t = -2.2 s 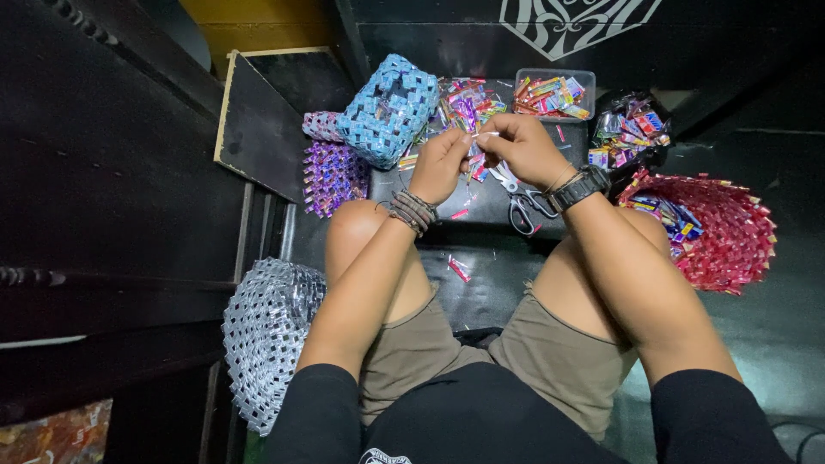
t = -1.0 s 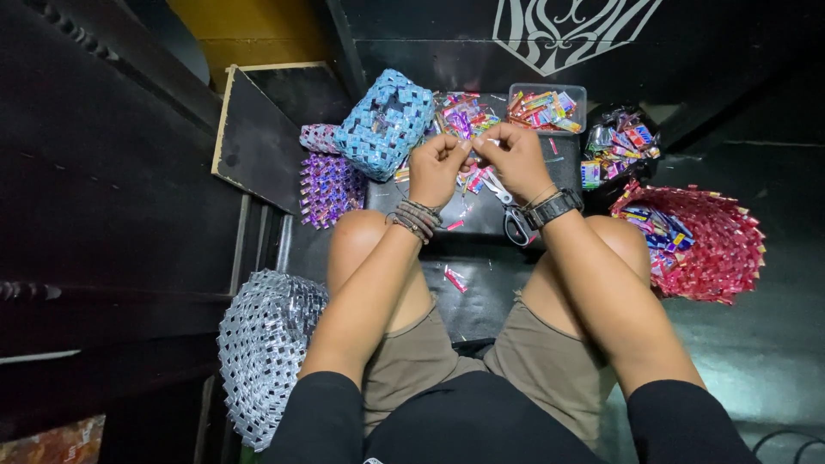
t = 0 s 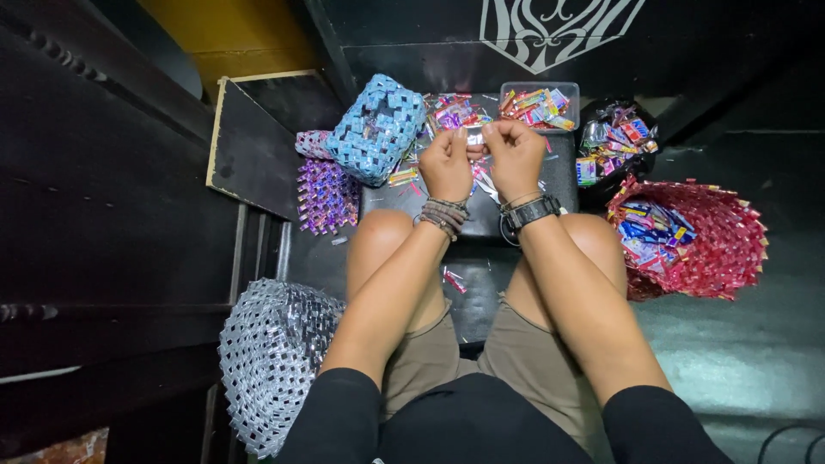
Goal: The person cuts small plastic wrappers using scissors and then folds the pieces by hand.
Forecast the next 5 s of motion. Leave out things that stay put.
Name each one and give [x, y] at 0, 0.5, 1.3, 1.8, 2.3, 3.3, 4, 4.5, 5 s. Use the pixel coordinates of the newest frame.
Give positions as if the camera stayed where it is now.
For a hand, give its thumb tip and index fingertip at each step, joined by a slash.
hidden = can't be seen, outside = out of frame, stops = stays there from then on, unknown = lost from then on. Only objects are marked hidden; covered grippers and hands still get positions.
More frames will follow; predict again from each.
small silver and purple plastic wrapper: [474, 135] [481, 129] [483, 133] [483, 136] [475, 129] [478, 130] [474, 129] [468, 129] [455, 123]
left hand: [461, 129]/[471, 133] [473, 130]/[474, 131] [475, 124]/[479, 131] [476, 127]/[478, 130] [452, 125]/[464, 130] [463, 135]/[463, 113] [462, 137]/[463, 116] [455, 138]/[456, 116] [447, 132]/[442, 107]
right hand: [489, 125]/[488, 129] [482, 126]/[482, 126] [493, 119]/[485, 130] [488, 124]/[487, 130] [495, 128]/[484, 128] [494, 132]/[494, 120] [487, 137]/[488, 126] [481, 138]/[488, 130] [473, 143]/[460, 129]

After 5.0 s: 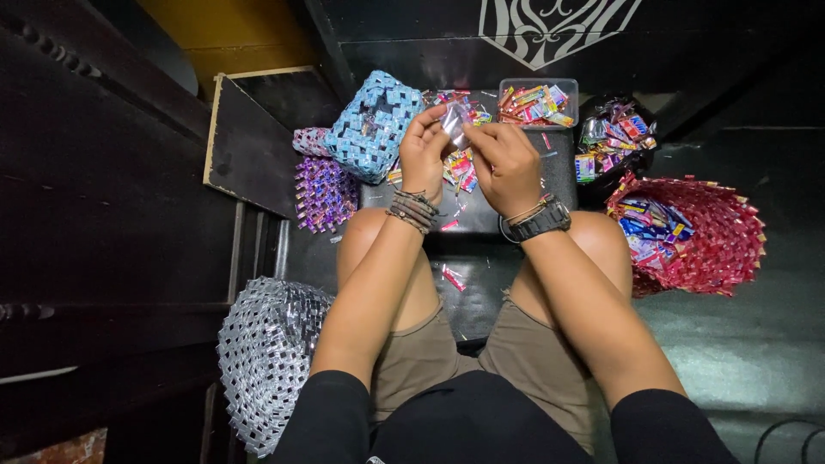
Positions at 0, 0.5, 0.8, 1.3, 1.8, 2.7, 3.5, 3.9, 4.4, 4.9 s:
small silver and purple plastic wrapper: [456, 122] [465, 133] [472, 133] [472, 129] [457, 127] [477, 138] [476, 151] [478, 168] [469, 189] [461, 174]
left hand: [448, 131]/[444, 106] [461, 136]/[459, 112] [459, 136]/[465, 111] [459, 134]/[460, 109] [446, 136]/[444, 115] [457, 140]/[461, 118] [461, 138]/[469, 131] [457, 166]/[468, 156] [450, 183]/[451, 187] [445, 178]/[451, 183]
right hand: [474, 142]/[461, 128] [476, 140]/[478, 134] [493, 134]/[485, 133] [480, 137]/[484, 118] [466, 146]/[466, 119] [492, 133]/[487, 134] [474, 178]/[495, 157] [483, 164]/[495, 149] [459, 182]/[485, 171] [467, 167]/[472, 156]

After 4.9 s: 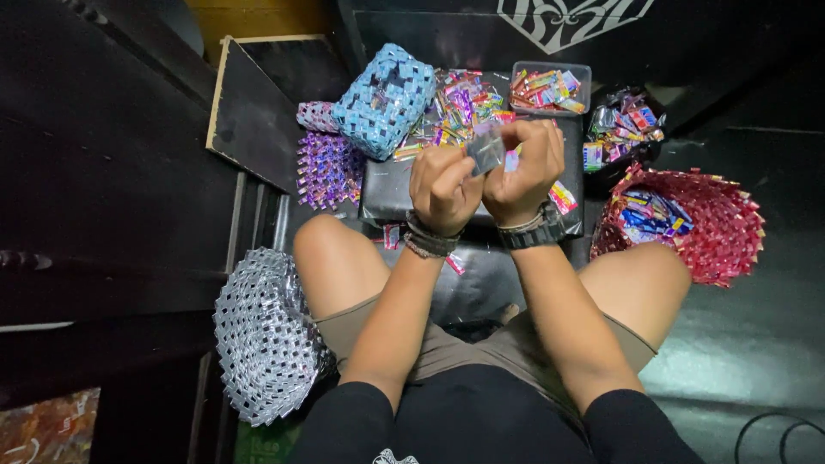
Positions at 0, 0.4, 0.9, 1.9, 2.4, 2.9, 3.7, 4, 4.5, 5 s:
small silver and purple plastic wrapper: [486, 150] [510, 169] [517, 208] [525, 169] [522, 175] [543, 188] [548, 202] [553, 202] [543, 192] [545, 197]
left hand: [469, 153]/[476, 159] [484, 166]/[489, 152] [507, 193]/[522, 189] [508, 157]/[513, 161] [512, 169]/[497, 159] [527, 176]/[535, 172] [538, 195]/[549, 190] [540, 193]/[549, 187] [535, 167]/[529, 165] [523, 170]/[525, 172]
right hand: [494, 142]/[498, 132] [525, 169]/[539, 146] [535, 199]/[532, 193] [539, 157]/[554, 151] [533, 181]/[555, 140] [555, 179]/[560, 162] [552, 182]/[560, 180] [558, 199]/[577, 174] [537, 177]/[578, 172] [564, 190]/[592, 183]

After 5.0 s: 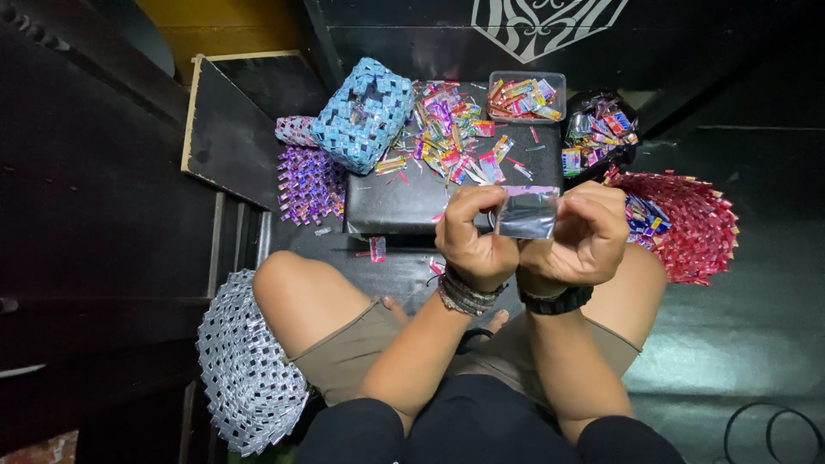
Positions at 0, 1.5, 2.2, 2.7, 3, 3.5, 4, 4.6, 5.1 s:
small silver and purple plastic wrapper: [526, 213] [549, 262] [521, 221] [514, 194] [497, 192] [497, 180] [490, 171] [518, 174] [530, 170]
left hand: [504, 188]/[505, 190] [539, 258]/[534, 255] [505, 242]/[490, 236] [488, 216]/[495, 166] [507, 196]/[502, 183] [494, 178]/[495, 180] [466, 170]/[489, 183] [512, 178]/[514, 182] [539, 206]/[538, 183]
right hand: [544, 206]/[570, 198] [546, 266]/[567, 258] [542, 247]/[546, 247] [538, 207]/[550, 211] [505, 199]/[524, 208] [491, 180]/[492, 171] [485, 172]/[489, 160] [525, 175]/[554, 154] [539, 190]/[540, 169]

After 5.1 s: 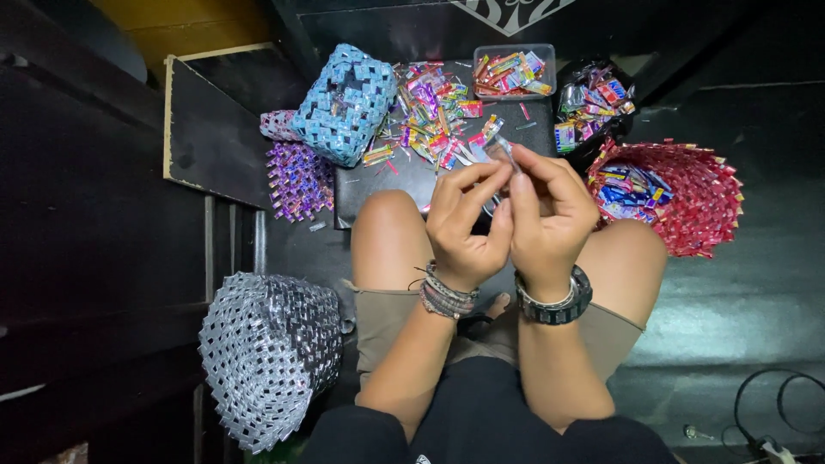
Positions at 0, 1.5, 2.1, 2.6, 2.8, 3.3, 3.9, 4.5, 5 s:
small silver and purple plastic wrapper: [503, 153] [513, 198] [502, 187] [517, 180] [509, 191] [497, 190] [492, 188] [498, 183] [491, 191]
left hand: [514, 190]/[511, 166] [503, 199]/[501, 201] [507, 200]/[498, 176] [512, 185]/[513, 177] [498, 185]/[499, 184] [478, 183]/[480, 183] [481, 188]/[483, 188] [499, 195]/[492, 176] [506, 201]/[498, 186]
right hand: [513, 173]/[515, 151] [519, 190]/[518, 194] [524, 189]/[525, 194] [525, 185]/[520, 187] [519, 182]/[518, 190] [506, 188]/[504, 181] [502, 193]/[500, 194] [506, 193]/[507, 180] [508, 197]/[510, 181]

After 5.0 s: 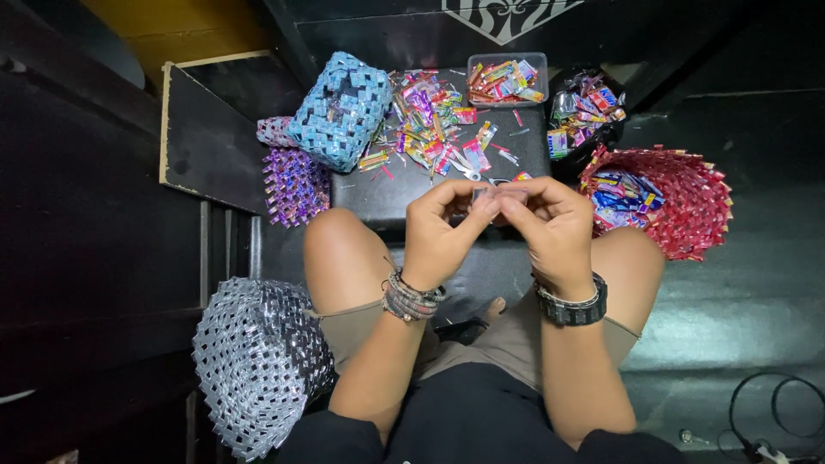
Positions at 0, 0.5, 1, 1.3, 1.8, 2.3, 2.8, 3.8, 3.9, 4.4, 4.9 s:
small silver and purple plastic wrapper: [487, 193] [496, 213] [503, 205] [515, 204] [500, 209] [486, 205] [477, 174] [477, 171] [479, 172] [473, 158] [477, 158]
left hand: [502, 203]/[494, 189] [485, 210]/[489, 199] [483, 207]/[492, 181] [513, 203]/[511, 188] [487, 206]/[491, 196] [466, 201]/[475, 196] [465, 164]/[474, 163] [451, 141]/[466, 181] [465, 143]/[478, 194] [462, 133]/[459, 185] [475, 154]/[451, 182]
right hand: [504, 200]/[506, 183] [514, 208]/[510, 194] [529, 204]/[525, 189] [526, 201]/[521, 184] [518, 205]/[507, 190] [509, 206]/[502, 196] [502, 185]/[486, 185] [493, 160]/[493, 160] [492, 161]/[492, 161] [486, 155]/[488, 149] [485, 157]/[487, 154]

